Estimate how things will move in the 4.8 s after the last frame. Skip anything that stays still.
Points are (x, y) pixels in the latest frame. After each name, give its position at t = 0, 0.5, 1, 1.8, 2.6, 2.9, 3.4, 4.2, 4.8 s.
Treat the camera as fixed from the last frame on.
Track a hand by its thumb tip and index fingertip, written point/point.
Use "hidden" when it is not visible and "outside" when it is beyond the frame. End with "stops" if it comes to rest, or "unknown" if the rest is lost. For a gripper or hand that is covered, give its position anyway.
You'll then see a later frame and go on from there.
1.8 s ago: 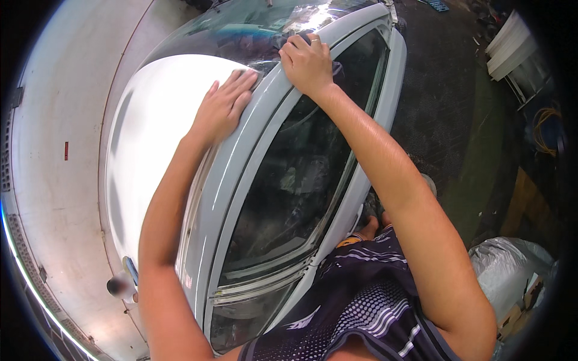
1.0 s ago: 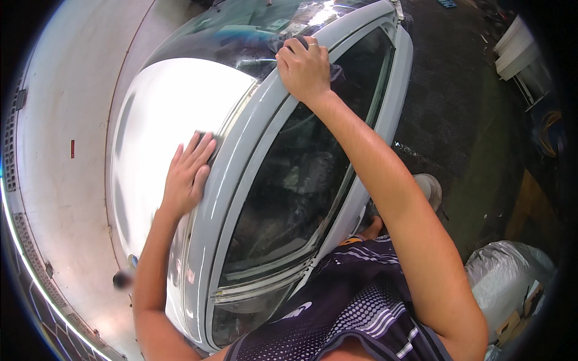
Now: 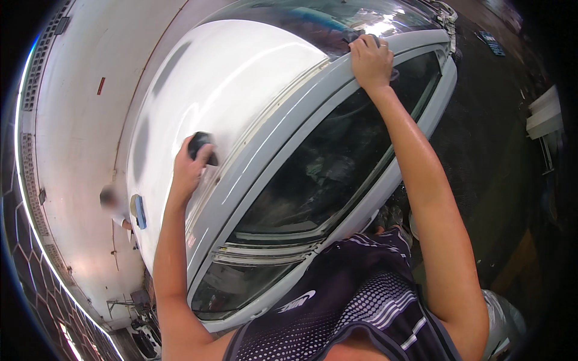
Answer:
small dark sandpaper piece: (202, 148) (237, 135) (305, 59) (311, 54) (163, 240) (166, 244) (173, 254) (169, 243) (165, 129)
dark gray cloth: (363, 39) (368, 41) (364, 40) (363, 41) (315, 42) (256, 126) (243, 69) (193, 191) (221, 143)
left hand: (206, 144)/(203, 142) (248, 131)/(238, 128) (315, 63)/(304, 61) (321, 58)/(309, 57) (155, 234)/(157, 235) (161, 245)/(162, 243) (171, 256)/(167, 251) (161, 247)/(161, 244) (129, 146)/(136, 149)
right hand: (349, 46)/(354, 45) (352, 47)/(355, 46) (348, 46)/(352, 45) (347, 47)/(350, 46) (318, 42)/(318, 23) (231, 164)/(208, 166) (244, 85)/(236, 76) (186, 187)/(184, 182) (213, 127)/(211, 121)

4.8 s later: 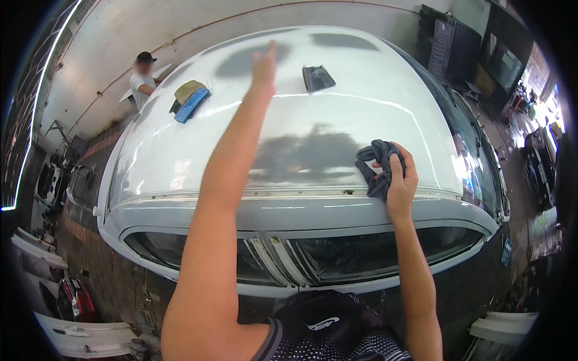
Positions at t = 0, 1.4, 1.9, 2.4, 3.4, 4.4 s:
dark gray cloth: (378, 166) (429, 317) hidden outside outside outside
left hand: (273, 47)/(266, 55) (468, 304)/(472, 281) unknown

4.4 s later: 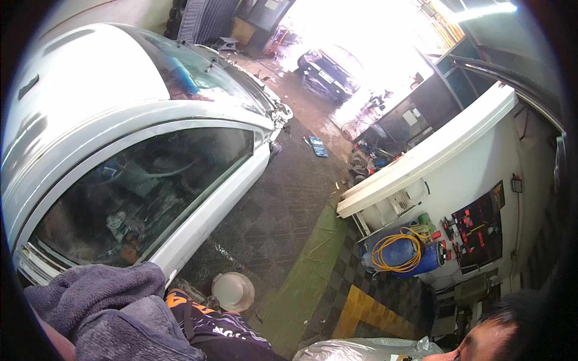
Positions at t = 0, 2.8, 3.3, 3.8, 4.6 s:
dark gray cloth: (108, 314) hidden (83, 273) (184, 270) (227, 285)

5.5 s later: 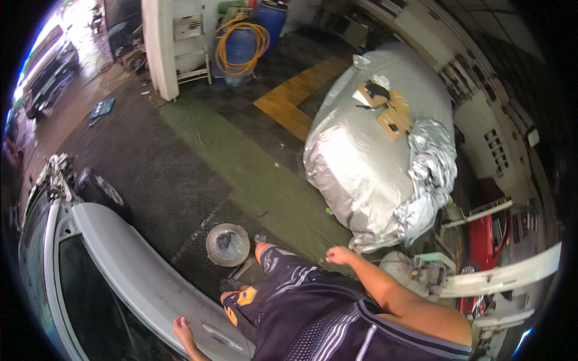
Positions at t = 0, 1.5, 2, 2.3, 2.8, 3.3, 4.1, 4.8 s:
dark gray cloth: (225, 240) (225, 240) (225, 240) (223, 243) (239, 241) (219, 233) (202, 224) (199, 228)
left hand: (185, 318)/(185, 317) (280, 289)/(274, 295) (253, 264)/(248, 268) (246, 251)/(243, 254) (234, 256)/(235, 250) (213, 231)/(215, 233) (344, 275)/(346, 275) (318, 289)/(318, 288)
right hand: (325, 259)/(326, 255) (277, 182)/(275, 181) (238, 233)/(237, 233) (230, 241)/(228, 241) (241, 239)/(239, 237) (213, 229)/(215, 236) (193, 223)/(195, 229) (189, 223)/(191, 229)

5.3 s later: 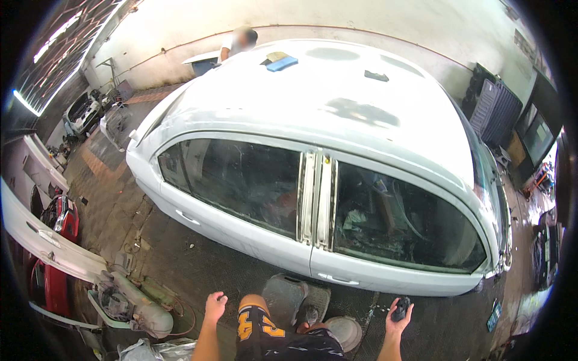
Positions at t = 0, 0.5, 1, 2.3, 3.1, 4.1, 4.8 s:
dark gray cloth: (400, 310) (374, 123) (313, 68) stops
left hand: (225, 298)/(220, 294) (249, 125)/(244, 117) (272, 107)/(260, 95) (276, 109)/(265, 97) (275, 107)/(264, 96) (278, 107)/(267, 98) (282, 103)/(271, 95)
right hand: (413, 303)/(406, 299) (367, 111)/(368, 108) (339, 107)/(347, 96) (344, 115)/(348, 104) (344, 114)/(348, 103) (347, 115)/(350, 104) (353, 114)/(356, 103)

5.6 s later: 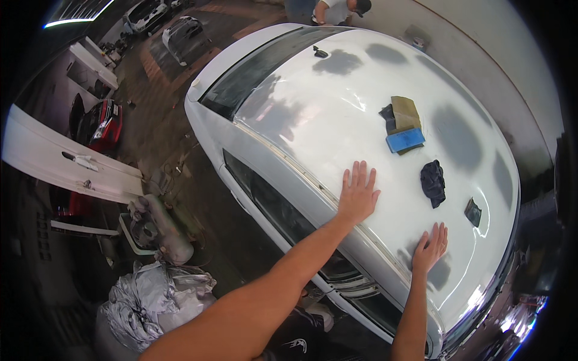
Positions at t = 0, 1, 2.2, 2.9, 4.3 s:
dark gray cloth: (433, 182) (433, 182) (433, 182) (433, 182) (446, 197)
blue sanding block: (406, 140) (406, 140) (335, 137) (344, 143) (337, 139)
stack of tan and black sandpaper sheets: (403, 115) (403, 115) (403, 115) (404, 111) (368, 102)
left hand: (378, 191)/(373, 170) (399, 162)/(393, 129) (330, 153)/(329, 133) (337, 161)/(341, 142) (329, 154)/(334, 137)
right hand: (427, 235)/(438, 224) (420, 232)/(431, 222) (421, 232)/(432, 223) (381, 124)/(400, 116) (438, 193)/(453, 186)

